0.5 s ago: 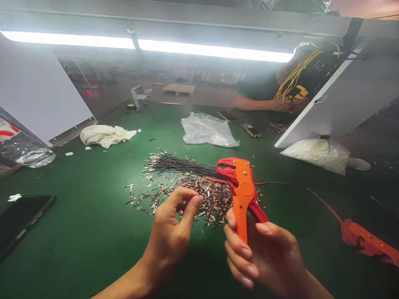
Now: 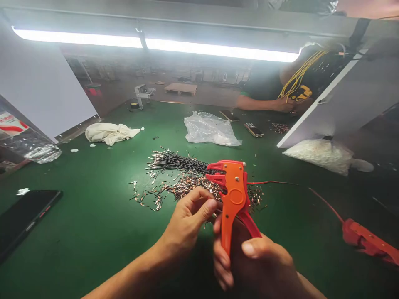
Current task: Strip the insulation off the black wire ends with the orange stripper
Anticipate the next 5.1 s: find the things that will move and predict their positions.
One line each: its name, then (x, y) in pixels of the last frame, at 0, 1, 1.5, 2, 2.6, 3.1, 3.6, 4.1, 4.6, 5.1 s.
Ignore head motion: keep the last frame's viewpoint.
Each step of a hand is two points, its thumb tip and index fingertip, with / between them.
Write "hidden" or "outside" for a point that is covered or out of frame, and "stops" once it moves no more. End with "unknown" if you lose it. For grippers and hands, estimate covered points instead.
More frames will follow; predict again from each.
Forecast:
orange wire stripper: (235, 196) (296, 168) (235, 197) (235, 199) (232, 195) (229, 207) (230, 215) (237, 216) (240, 216) (240, 208)
left hand: (216, 200)/(212, 208) (208, 206)/(209, 211) (197, 198)/(205, 191) (198, 203)/(206, 200) (233, 256)/(239, 270) (192, 199)/(196, 199) (191, 195)/(195, 195) (189, 194)/(193, 196) (190, 194)/(194, 197) (193, 192)/(196, 195)
right hand: (248, 243)/(222, 232) (278, 191)/(273, 184) (243, 255)/(222, 229) (258, 269)/(222, 236) (252, 266)/(221, 221) (238, 275)/(213, 231) (242, 281)/(213, 242) (251, 273)/(224, 256) (253, 267)/(236, 267) (243, 246)/(235, 253)

